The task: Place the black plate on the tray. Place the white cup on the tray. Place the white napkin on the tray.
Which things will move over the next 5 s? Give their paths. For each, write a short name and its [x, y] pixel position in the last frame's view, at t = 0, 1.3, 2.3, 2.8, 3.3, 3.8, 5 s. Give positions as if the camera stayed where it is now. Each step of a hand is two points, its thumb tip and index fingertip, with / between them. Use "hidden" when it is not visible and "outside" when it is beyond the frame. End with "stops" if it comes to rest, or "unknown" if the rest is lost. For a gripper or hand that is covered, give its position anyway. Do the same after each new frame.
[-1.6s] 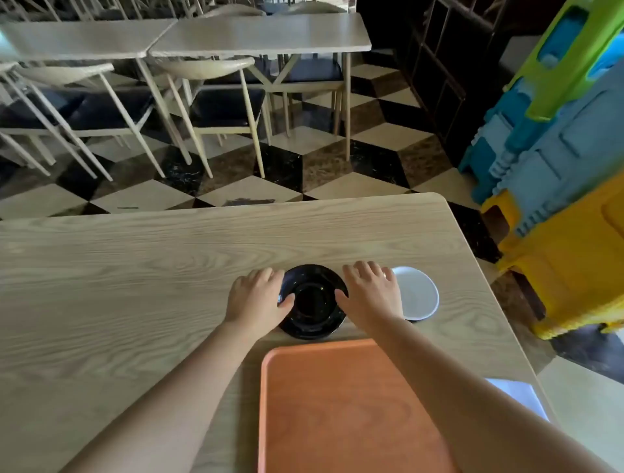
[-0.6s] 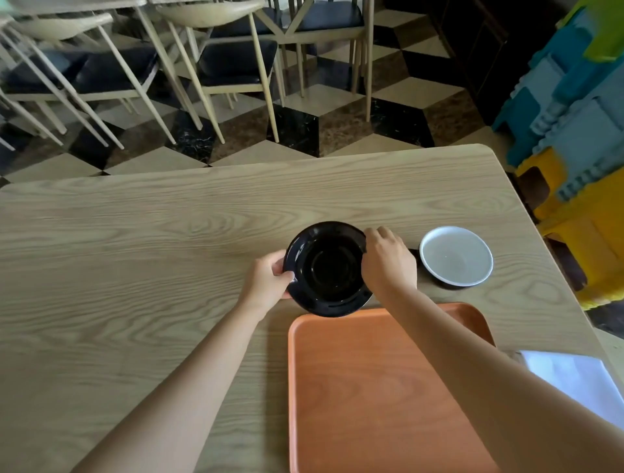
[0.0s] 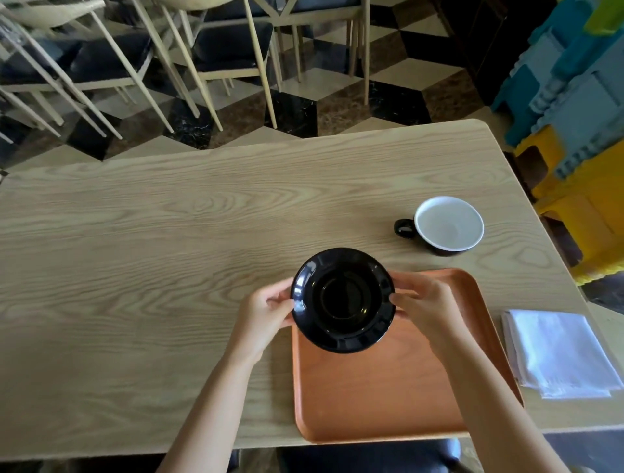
black plate: [343, 299] [341, 325] stops
white cup with black exterior: [449, 225] [449, 225] [447, 227] [450, 279] [445, 286] stops
left hand: [295, 301]/[297, 276] [295, 296]/[298, 303] [420, 251]/[422, 223] [422, 312]/[419, 283] [420, 317]/[415, 290] [426, 314]/[415, 278] [577, 401]/[558, 355]
right hand: [392, 299]/[379, 276] [409, 304]/[403, 294] [459, 261]/[466, 231] [470, 324]/[467, 284] [464, 325]/[465, 286] [489, 327]/[494, 283] [606, 352]/[593, 331]

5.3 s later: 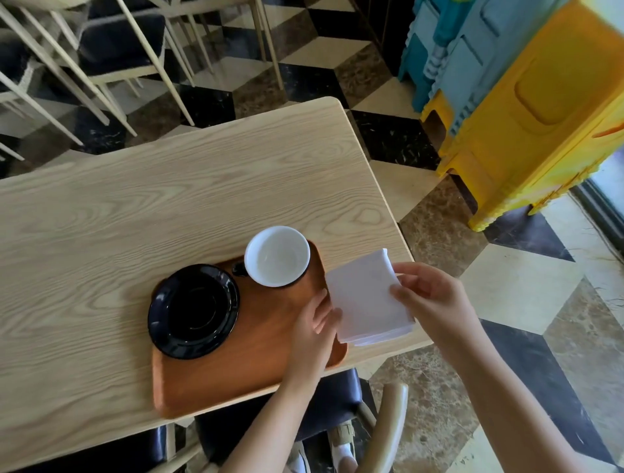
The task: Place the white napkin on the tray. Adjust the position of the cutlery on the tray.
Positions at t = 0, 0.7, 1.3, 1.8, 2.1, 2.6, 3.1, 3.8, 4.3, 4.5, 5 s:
black plate: [193, 311] [193, 311] [193, 311] [193, 311] [188, 311] [175, 327] [155, 349] [138, 340] stops
white cup with black exterior: [277, 257] [277, 257] [277, 257] [277, 257] [277, 257] [277, 257] [277, 257] [277, 257] [277, 260] [272, 269] [269, 271]
folded white napkin: [369, 297] [295, 330] stops
left hand: [343, 310]/[335, 289] [282, 358]/[272, 325] [285, 364]/[279, 331] [231, 361]/[224, 323] [177, 380]/[170, 347] [173, 401]/[171, 362] [173, 418]/[169, 375] [250, 267]/[237, 239] [247, 262]/[250, 244] [244, 272]/[246, 253] [223, 287]/[224, 272]
right hand: [390, 288]/[385, 272] [322, 340]/[315, 306] [316, 348]/[319, 327] [275, 354]/[265, 320] [244, 357]/[230, 328] [245, 371]/[233, 342] [221, 381]/[230, 355] [298, 255]/[304, 220] [312, 253]/[300, 242] [307, 259]/[289, 241] [313, 280]/[309, 259]

